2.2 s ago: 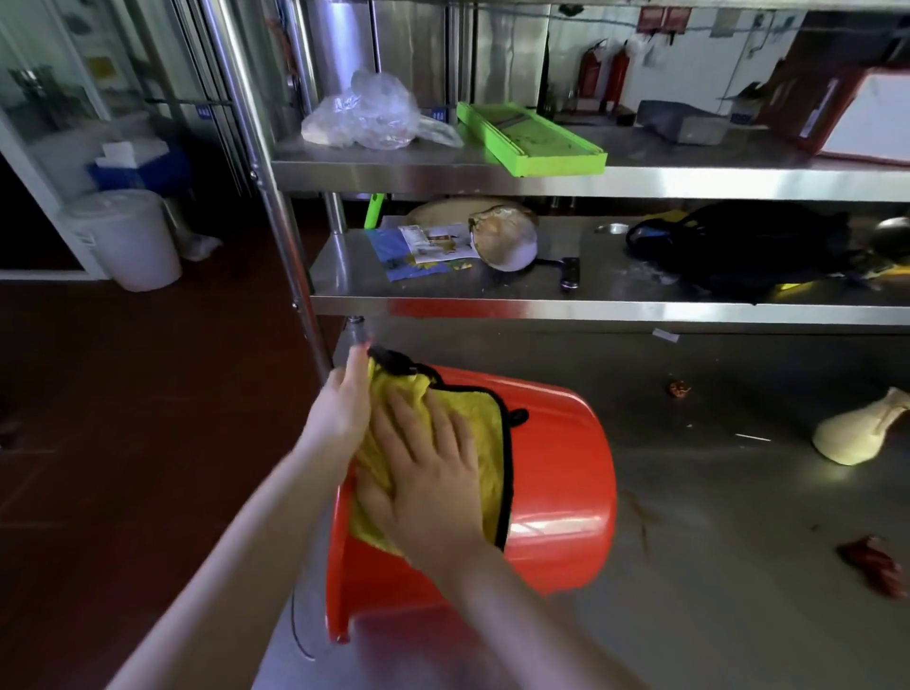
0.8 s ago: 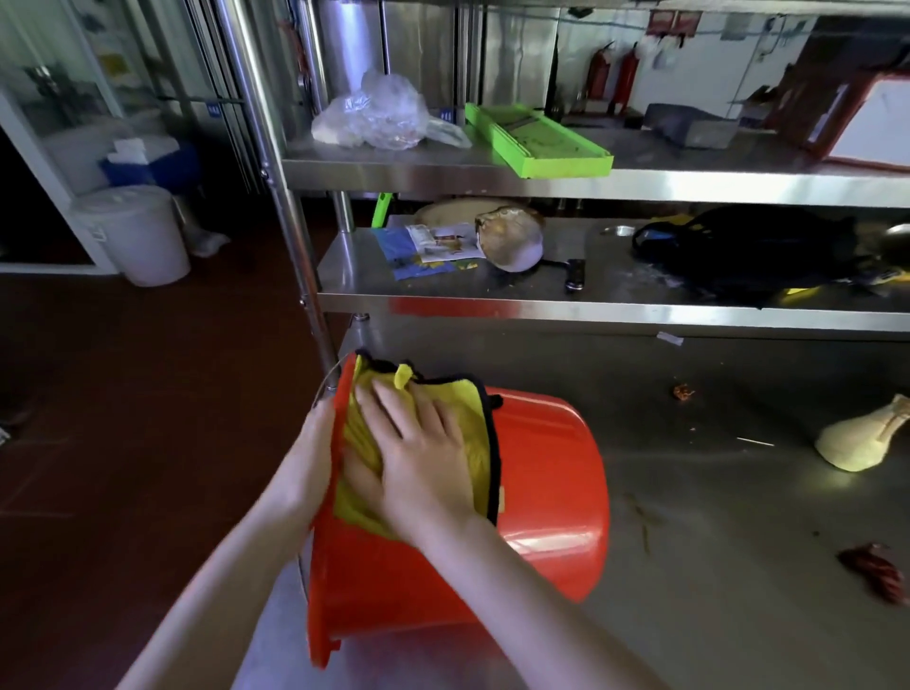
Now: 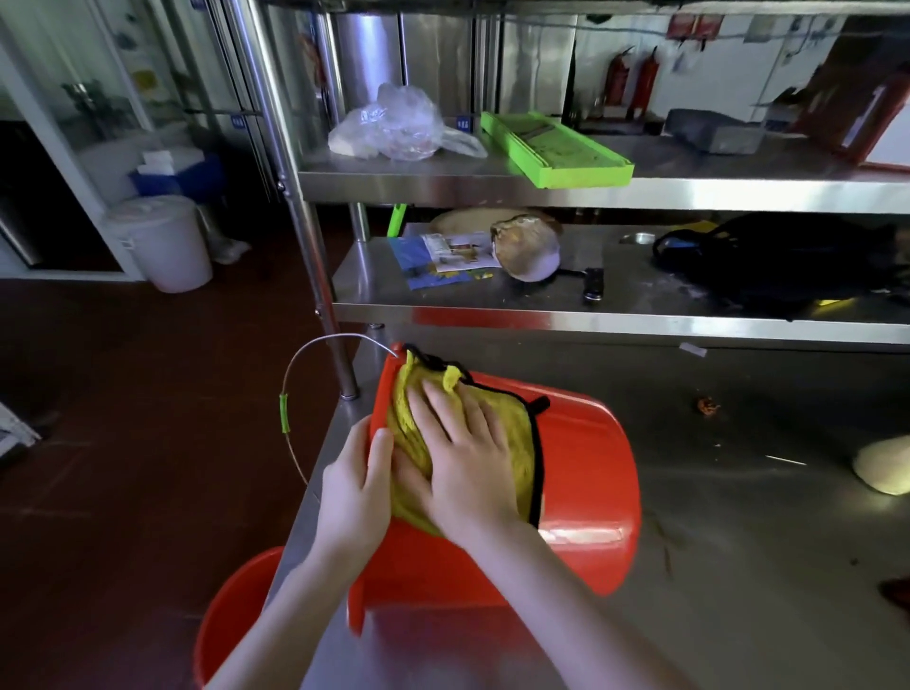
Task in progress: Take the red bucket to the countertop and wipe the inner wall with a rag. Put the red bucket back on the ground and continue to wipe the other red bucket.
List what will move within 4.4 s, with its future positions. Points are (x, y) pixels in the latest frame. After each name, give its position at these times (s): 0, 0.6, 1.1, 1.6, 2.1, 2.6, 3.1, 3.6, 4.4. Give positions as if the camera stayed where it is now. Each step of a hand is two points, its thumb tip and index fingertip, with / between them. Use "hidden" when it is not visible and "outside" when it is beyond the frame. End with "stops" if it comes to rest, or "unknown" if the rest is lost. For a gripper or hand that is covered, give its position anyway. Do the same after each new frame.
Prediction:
red plastic bucket: (491, 495) (466, 493) (461, 496) (452, 491) (451, 487) (453, 466) (344, 449) (323, 475) outside
yellow rag with black trim: (464, 441) (444, 432) (575, 454) (506, 437) (435, 414) (564, 490) (527, 547) stops
left hand: (383, 430)/(398, 419) (341, 475)/(351, 447) (353, 426)/(350, 397) (338, 471)/(336, 436) (333, 437)/(336, 411) (355, 376)/(362, 364) (362, 447)/(350, 375) (357, 526)/(329, 455) outside
right hand: (398, 442)/(418, 395) (379, 434)/(398, 386) (544, 405)/(560, 391) (453, 426)/(464, 390) (367, 414)/(378, 366) (556, 556)/(553, 491) (495, 409)/(492, 366) (357, 415)/(390, 388) outside/(13, 499)

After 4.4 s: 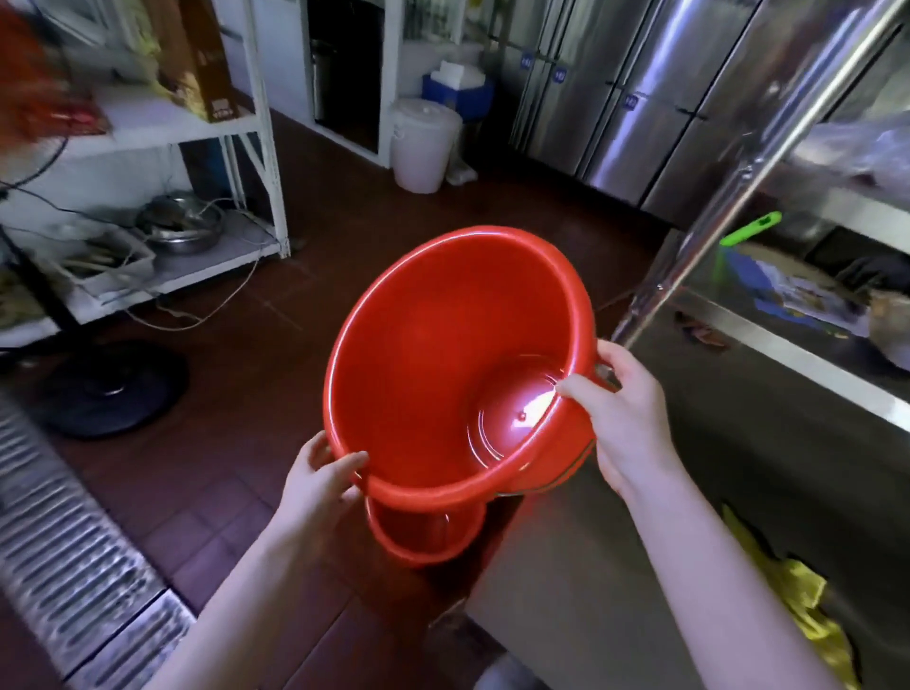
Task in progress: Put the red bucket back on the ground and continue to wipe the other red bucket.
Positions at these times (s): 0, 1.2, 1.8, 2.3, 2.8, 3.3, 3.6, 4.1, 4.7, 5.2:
red plastic bucket: (462, 370) (348, 367) (354, 386) (370, 399) stops
red plastic bucket: (424, 526) (424, 526) (424, 526) (424, 526) (425, 498) (423, 511) (414, 491) (380, 412) (281, 464) (687, 586)
left hand: (365, 460)/(346, 432) (284, 383)/(265, 364) (310, 404)/(300, 398) (330, 418)/(319, 415) (349, 450)/(345, 447) (364, 493)/(371, 475) (352, 467)/(358, 452) (295, 390)/(296, 376) (198, 314)/(214, 282) (500, 379)/(501, 332)
right hand: (555, 382)/(571, 341) (400, 377)/(415, 366) (392, 400)/(405, 396) (405, 414)/(419, 408) (450, 447)/(463, 442) (469, 494)/(483, 486) (473, 482)/(482, 469) (470, 416)/(478, 392) (530, 433)/(558, 387) (809, 515)/(822, 470)

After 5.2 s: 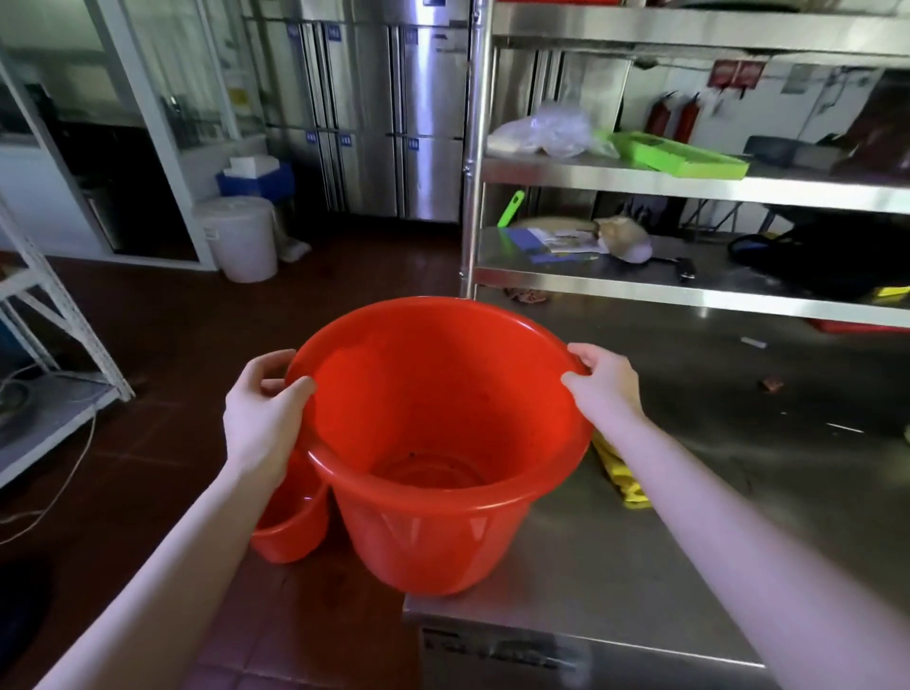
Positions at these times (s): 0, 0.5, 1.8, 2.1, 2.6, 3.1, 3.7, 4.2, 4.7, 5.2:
red plastic bucket: (438, 438) (534, 384) (629, 349) (630, 348) (612, 355) (618, 350) (608, 360) (604, 352) (598, 351) (604, 362)
yellow rag with black trim: (626, 472) (626, 472) (739, 356) (678, 392) (715, 354) (719, 360) (714, 372) (669, 395) (670, 400) (705, 371)
left hand: (310, 383)/(296, 348) (448, 375)/(440, 354) (677, 366)/(656, 374) (620, 352)/(597, 371) (637, 376)/(598, 371) (652, 382)/(613, 380) (600, 371)/(570, 364) (623, 384)/(583, 387) (624, 389)/(586, 387) (589, 386)/(554, 376)
right hand: (569, 375)/(569, 344) (653, 342)/(639, 343) (752, 343)/(741, 326) (658, 356)/(659, 369) (713, 330)/(716, 347) (710, 337)/(721, 357) (704, 339)/(701, 360) (660, 363)/(667, 384) (645, 364)/(651, 387) (705, 339)/(709, 368)

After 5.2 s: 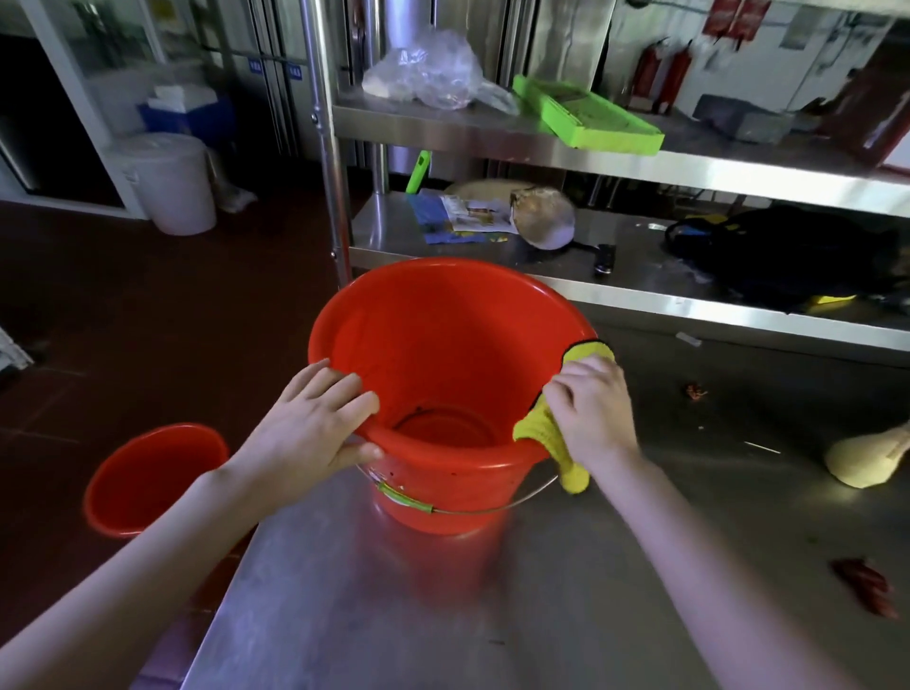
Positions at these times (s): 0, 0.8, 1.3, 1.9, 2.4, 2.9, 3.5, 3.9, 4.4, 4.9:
red plastic bucket: (452, 391) (444, 383) (444, 389) (428, 384) (423, 390) (445, 381) (435, 378) (449, 385) (451, 379) (454, 379)
yellow rag with black trim: (569, 413) (515, 458) (573, 397) (549, 385) (544, 408) (506, 460) (521, 448) (570, 403) (547, 431) (530, 468)
left hand: (387, 445)/(366, 418) (437, 470)/(403, 452) (358, 433)/(352, 404) (412, 452)/(391, 436) (359, 445)/(359, 409) (409, 456)/(380, 441) (428, 448)/(399, 450) (374, 427)/(364, 402) (437, 463)/(411, 446) (445, 486)/(423, 470)
right hand: (563, 378)/(565, 414) (476, 423)/(473, 446) (570, 374)/(569, 404) (545, 366)/(544, 390) (526, 389)/(528, 412) (430, 428)/(438, 462) (463, 412)/(457, 432) (556, 392)/(558, 394) (506, 423)/(511, 440) (467, 447)/(474, 473)

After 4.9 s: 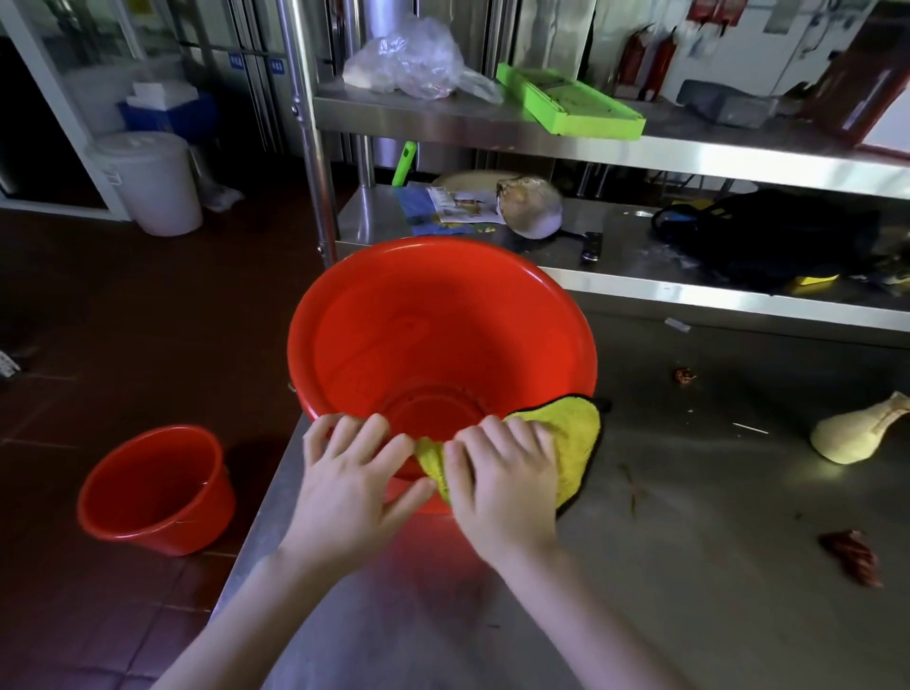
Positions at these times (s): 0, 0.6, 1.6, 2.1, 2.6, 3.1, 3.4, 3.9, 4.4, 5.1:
red plastic bucket: (442, 367) (414, 397) (442, 405) (416, 392) (426, 399) (421, 404) (430, 410) (441, 378) (445, 401) (415, 386)
yellow rag with black trim: (519, 452) (468, 519) (456, 463) (414, 504) (441, 445) (445, 428) (409, 506) (443, 425) (446, 467) (412, 494)
left hand: (435, 473)/(414, 458) (327, 512)/(282, 454) (361, 523)/(322, 479) (351, 503)/(320, 473) (352, 501)/(326, 472) (349, 504)/(334, 473) (351, 501)/(332, 471) (323, 482)/(294, 441) (365, 511)/(339, 479) (349, 500)/(331, 480)
right hand: (457, 434)/(465, 459) (394, 554)/(400, 516) (417, 468)/(433, 428) (373, 506)/(385, 465) (403, 435)/(418, 407) (406, 413)/(422, 391) (368, 516)/(373, 470) (407, 415)/(417, 389) (404, 463)/(412, 430) (371, 500)/(374, 460)

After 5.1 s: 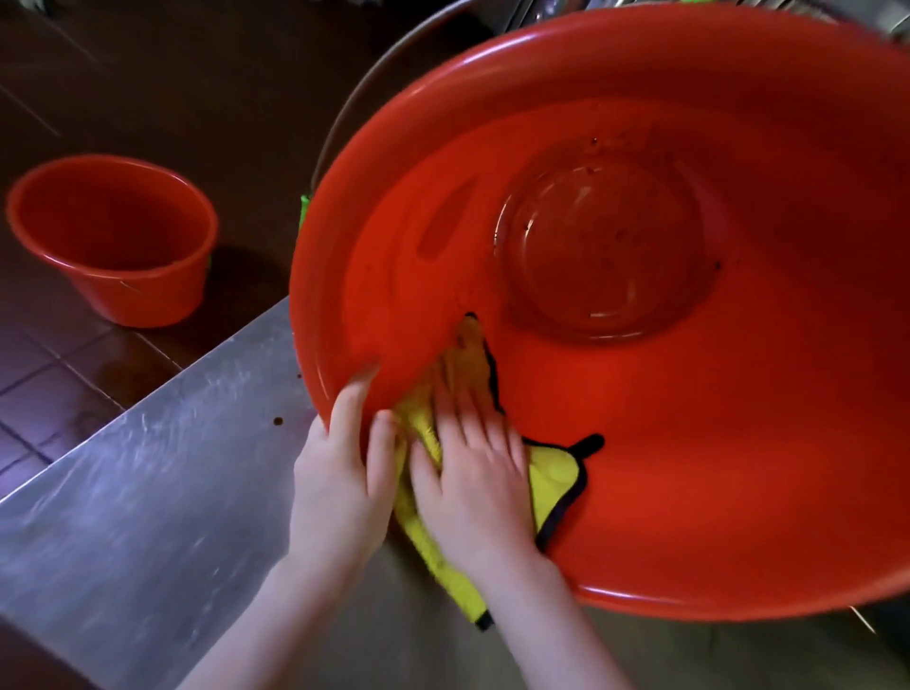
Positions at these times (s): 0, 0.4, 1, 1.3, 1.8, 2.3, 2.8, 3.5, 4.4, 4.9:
red plastic bucket: (611, 310) (585, 314) (586, 294) (623, 299) (612, 328) (621, 327) (621, 330) (627, 316) (660, 331) (609, 319)
yellow rag with black trim: (476, 462) (515, 381) (512, 349) (558, 379) (484, 473) (484, 483) (487, 453) (524, 371) (548, 429) (542, 388)
left hand: (390, 417)/(376, 366) (391, 417)/(378, 369) (404, 392)/(366, 324) (399, 316)/(409, 248) (392, 436)/(401, 381) (408, 444)/(398, 384) (420, 447)/(401, 389) (440, 332)/(441, 263) (401, 407)/(430, 335) (397, 447)/(403, 393)
right hand: (413, 433)/(440, 376) (477, 332)/(503, 311) (475, 301)/(494, 285) (518, 347)/(541, 322) (431, 436)/(461, 389) (421, 454)/(449, 397) (436, 421)/(466, 363) (491, 335)/(515, 305) (496, 396)/(507, 362) (499, 346)/(529, 323)

